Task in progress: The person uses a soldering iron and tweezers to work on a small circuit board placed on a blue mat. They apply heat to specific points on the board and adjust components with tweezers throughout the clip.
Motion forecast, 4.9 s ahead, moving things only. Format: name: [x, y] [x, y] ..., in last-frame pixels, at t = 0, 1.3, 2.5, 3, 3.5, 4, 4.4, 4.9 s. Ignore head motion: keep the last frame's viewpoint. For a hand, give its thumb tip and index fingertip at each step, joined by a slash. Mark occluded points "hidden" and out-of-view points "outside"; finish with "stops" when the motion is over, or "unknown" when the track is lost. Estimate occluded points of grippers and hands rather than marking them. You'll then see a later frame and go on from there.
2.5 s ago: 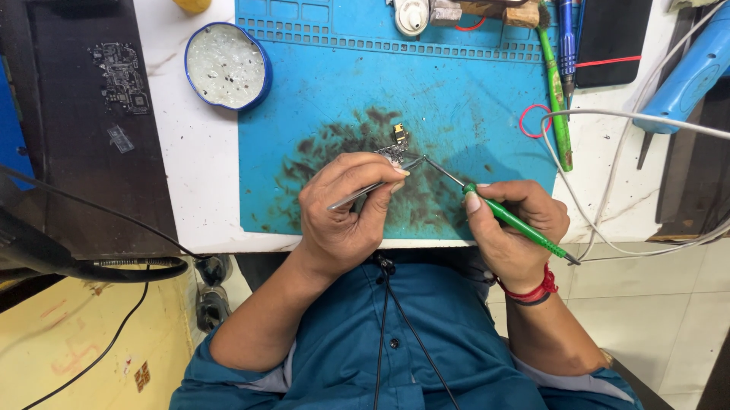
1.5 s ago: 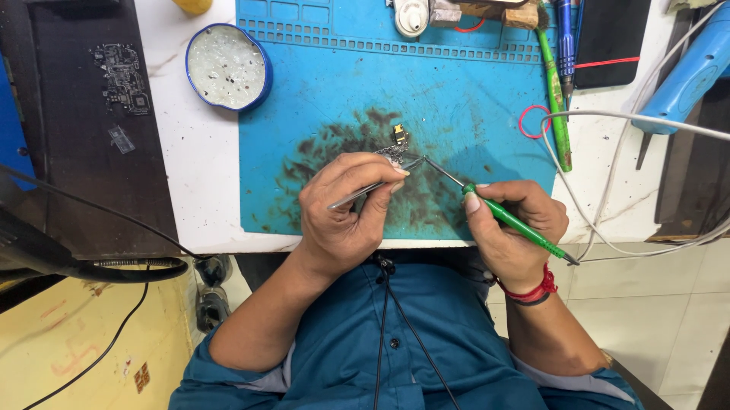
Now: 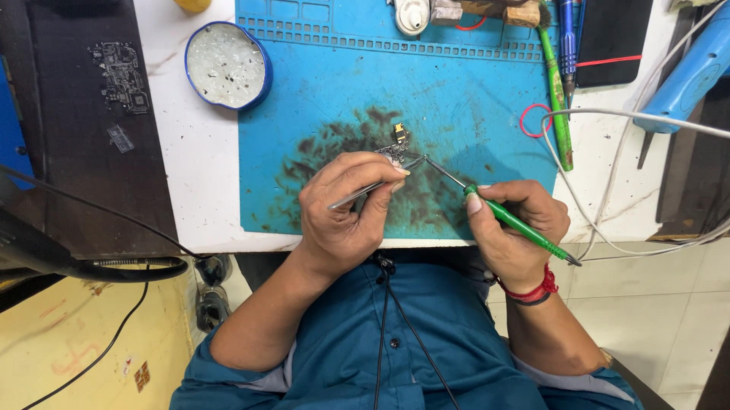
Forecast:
green-handled soldering iron: [500, 211] [497, 230] [492, 225] [491, 223] [491, 224] [494, 220] stops
metal tweezers: [375, 186] [340, 189] [176, 129] [176, 127] [178, 128] [294, 180] [375, 183] [377, 184]
left hand: [399, 179]/[397, 172] [364, 180]/[360, 170] [197, 117]/[183, 111] [200, 114]/[185, 108] [201, 113]/[186, 108] [315, 169]/[311, 168] [394, 178]/[394, 170] [398, 179]/[396, 172]
right hand: [477, 194]/[488, 189] [482, 216]/[487, 215] [474, 205]/[483, 204] [473, 203]/[482, 202] [471, 203]/[480, 203] [479, 199]/[489, 195] [473, 199]/[488, 198] [469, 198]/[484, 197]

